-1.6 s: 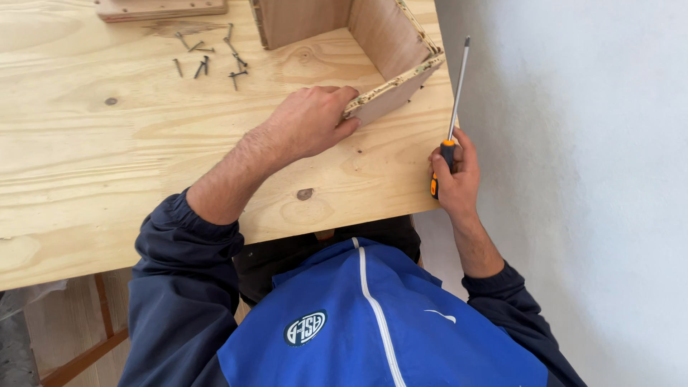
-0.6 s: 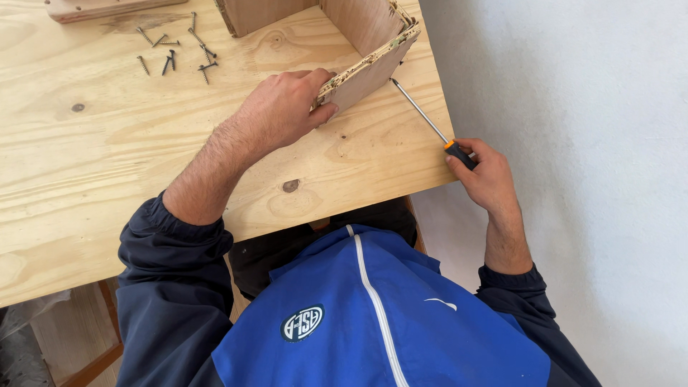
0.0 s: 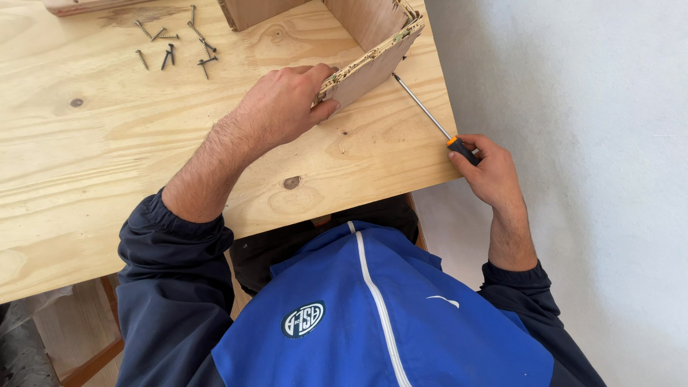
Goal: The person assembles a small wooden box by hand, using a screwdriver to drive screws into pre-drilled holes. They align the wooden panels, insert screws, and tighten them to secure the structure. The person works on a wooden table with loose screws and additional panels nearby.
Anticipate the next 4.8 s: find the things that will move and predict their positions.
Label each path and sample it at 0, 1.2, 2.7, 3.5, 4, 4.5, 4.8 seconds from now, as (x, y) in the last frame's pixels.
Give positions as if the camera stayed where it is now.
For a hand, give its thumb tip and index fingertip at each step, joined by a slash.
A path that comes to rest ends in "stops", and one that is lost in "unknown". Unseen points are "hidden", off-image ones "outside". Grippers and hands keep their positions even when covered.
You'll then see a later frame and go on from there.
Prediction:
black and orange screwdriver: (450, 139) (412, 58) (408, 67) (406, 150) (418, 132) (411, 123) (405, 124)
dark metal screw: (393, 74) hidden hidden hidden hidden hidden (245, 66)
left hand: (332, 103)/(330, 77) (340, 105)/(327, 89) (341, 97)/(325, 93) (395, 156)/(379, 149) (290, 43)/(297, 45) (237, 55)/(248, 58) (232, 59)/(245, 62)
right hand: (453, 154)/(455, 141) (396, 73)/(398, 71) (398, 83)/(400, 83) (383, 162)/(390, 157) (413, 148)/(416, 125) (412, 135)/(417, 120) (408, 138)/(410, 115)

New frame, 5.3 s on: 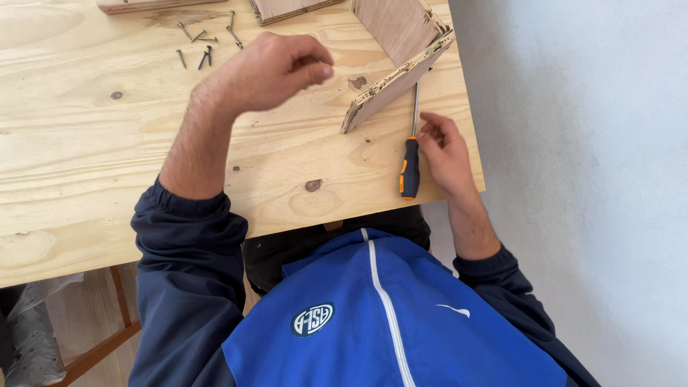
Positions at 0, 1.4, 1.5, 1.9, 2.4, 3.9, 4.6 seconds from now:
left hand: (328, 71)/(326, 68) (361, 119)/(360, 94) stops
right hand: (423, 135)/(423, 115) (433, 63)/(429, 70) (433, 64)/(428, 70) (429, 70)/(431, 71) (432, 68)/(429, 70) (427, 73)/(431, 69) (429, 74)/(432, 73)

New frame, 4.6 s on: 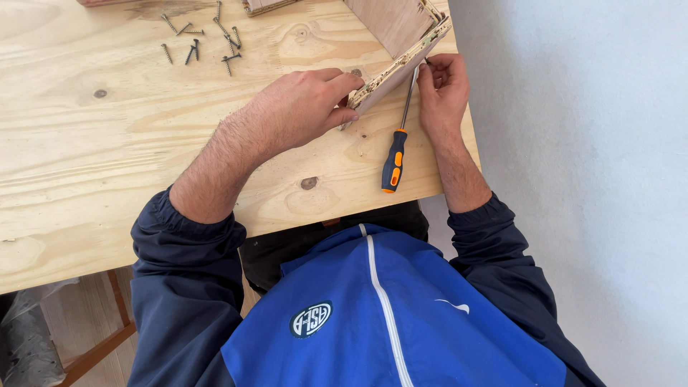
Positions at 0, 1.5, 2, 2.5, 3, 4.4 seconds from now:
black and orange screwdriver: (401, 130) (401, 130) (401, 130) (401, 130) (401, 130) (441, 125)
dark metal screw: (426, 60) (429, 65) (440, 61) (389, 108) (280, 70) (283, 49)
left hand: (353, 116)/(354, 89) (350, 115)/(354, 86) (357, 117)/(359, 80) (381, 108)/(370, 104) (273, 48)/(274, 62) (351, 99)/(350, 79)
right hand: (425, 66)/(429, 65) (427, 74)/(433, 72) (441, 74)/(442, 72) (385, 111)/(386, 100) (456, 43)/(452, 41) (445, 170)/(455, 147)

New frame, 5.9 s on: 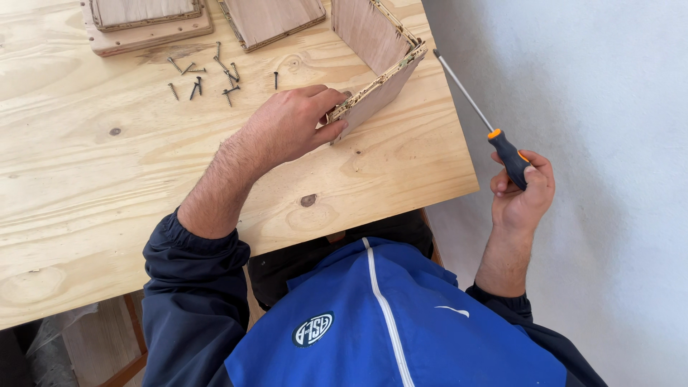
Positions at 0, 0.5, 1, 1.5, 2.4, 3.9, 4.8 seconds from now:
black and orange screwdriver: (492, 131) (486, 137) (486, 137) (493, 133) (482, 132) (496, 77) (499, 64)
L-shaped joined plywood panels: (378, 67) (378, 66) (377, 66) (375, 65) (373, 64) (365, 77) (366, 76)
dark metal screw: hidden (421, 61) (422, 61) (420, 58) (418, 55) (402, 49) (405, 49)
left hand: (341, 122)/(339, 106) (341, 122)/(338, 106) (341, 123)/(339, 106) (342, 123)/(336, 110) (342, 124)/(334, 113) (326, 38)/(320, 26) (328, 39)/(322, 26)
right hand: (526, 170)/(524, 158) (524, 171)/(519, 159) (523, 170)/(517, 157) (539, 164)/(533, 153) (524, 171)/(528, 150) (575, 94)/(544, 77) (572, 75)/(576, 59)

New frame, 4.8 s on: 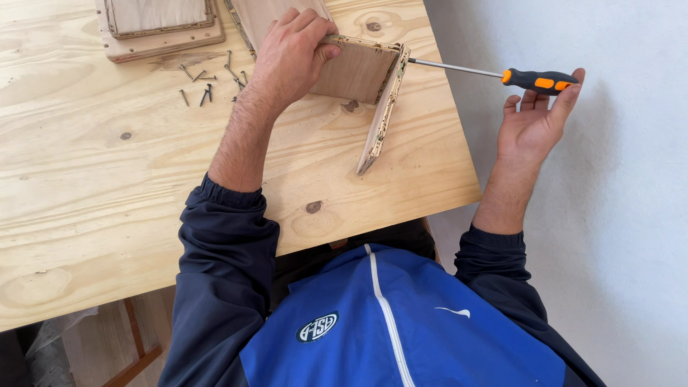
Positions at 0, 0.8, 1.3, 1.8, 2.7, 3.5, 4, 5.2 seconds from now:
left hand: (337, 49)/(331, 37) (338, 46)/(332, 37) (396, 44)/(347, 40) (406, 49)/(373, 47) stops
right hand: (576, 88)/(579, 73) (572, 91)/(581, 77) (568, 95)/(574, 80) (563, 90)/(568, 81) (563, 96)/(573, 80) (574, 97)/(570, 81) (568, 91)/(578, 76) (587, 94)/(615, 77)

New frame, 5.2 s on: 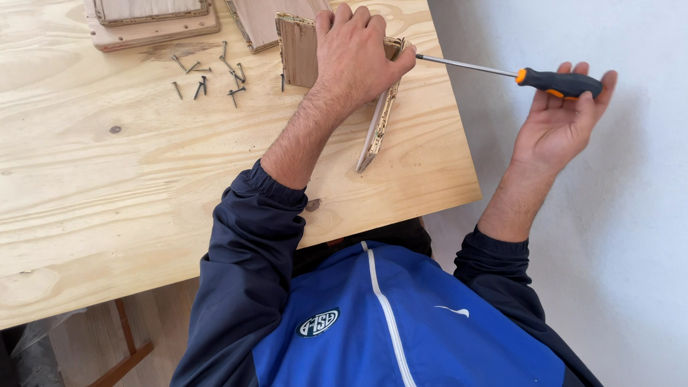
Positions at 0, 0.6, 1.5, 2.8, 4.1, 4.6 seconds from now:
black and orange screwdriver: (518, 75) (479, 62) (436, 64) (436, 58) (415, 74) (414, 77)
L-shaped joined plywood panels: (371, 78) (371, 78) (370, 78) (368, 82) (358, 81) (357, 82)
dark metal screw: (418, 56) (418, 55) (419, 55) (411, 43) hidden hidden
left hand: (411, 46)/(375, 41) (409, 45)/(373, 43) (411, 46)/(375, 41) (402, 39)/(400, 43) (220, 8)/(223, 25) (273, 58)/(250, 24)
right hand: (590, 95)/(617, 78) (450, 59)/(452, 34) (424, 59)/(427, 56) (418, 49)/(414, 47) (400, 84)/(375, 66) (395, 87)/(381, 78)

